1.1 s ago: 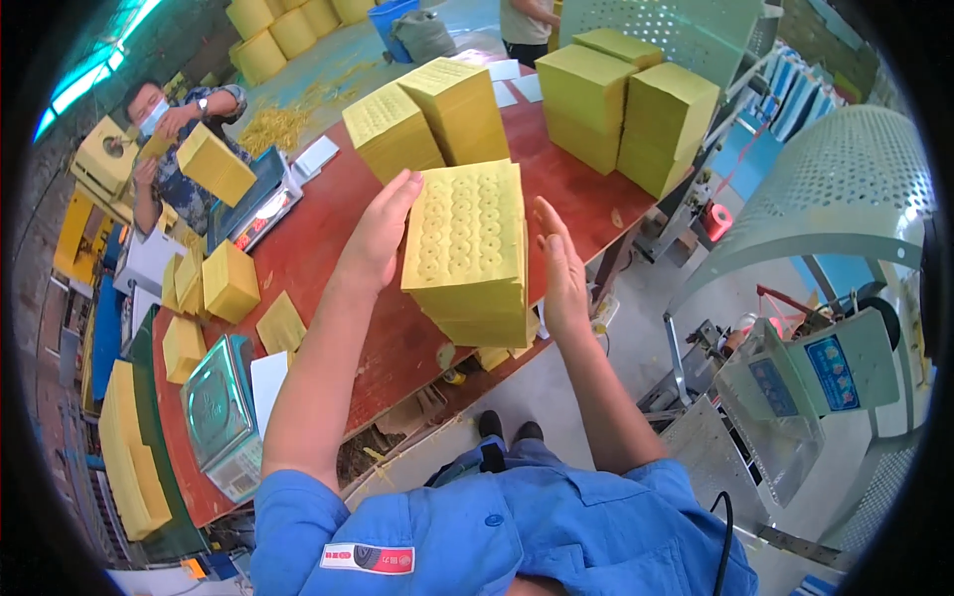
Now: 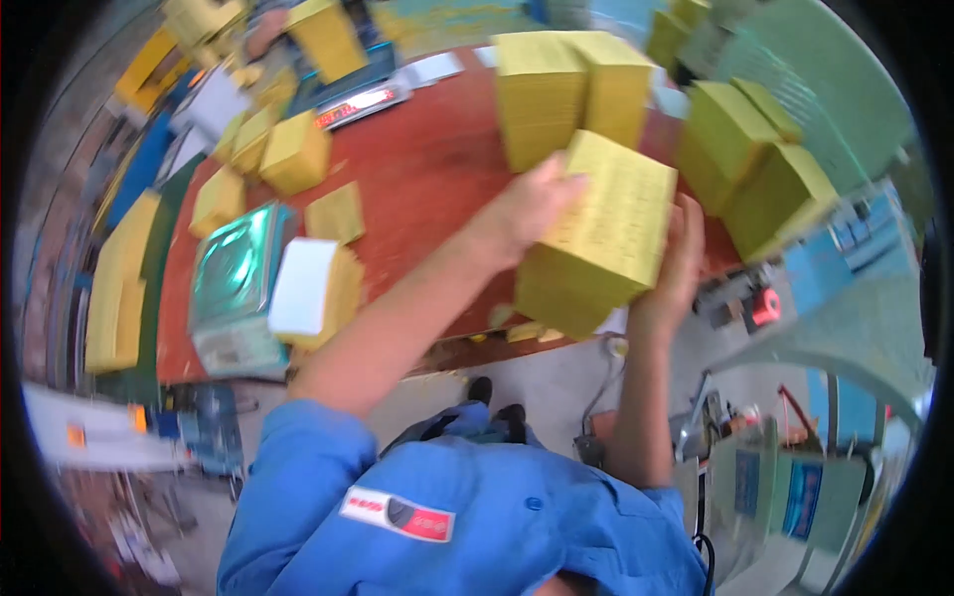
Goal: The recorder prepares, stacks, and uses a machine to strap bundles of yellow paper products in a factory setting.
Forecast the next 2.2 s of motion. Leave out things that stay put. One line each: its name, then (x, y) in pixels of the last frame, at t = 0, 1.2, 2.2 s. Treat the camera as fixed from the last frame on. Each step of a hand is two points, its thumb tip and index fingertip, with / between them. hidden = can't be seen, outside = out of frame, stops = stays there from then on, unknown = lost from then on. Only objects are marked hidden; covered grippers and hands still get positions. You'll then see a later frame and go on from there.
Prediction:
tall stack of yellow embossed paper: (596, 234) (575, 245) (575, 245)
white paper sheet: (303, 285) (300, 281) (291, 255)
left hand: (582, 179)/(582, 162) (326, 296)/(311, 275) (328, 278)/(317, 272)
right hand: (694, 233)/(679, 200) (343, 253)/(353, 239) (342, 265)/(328, 255)

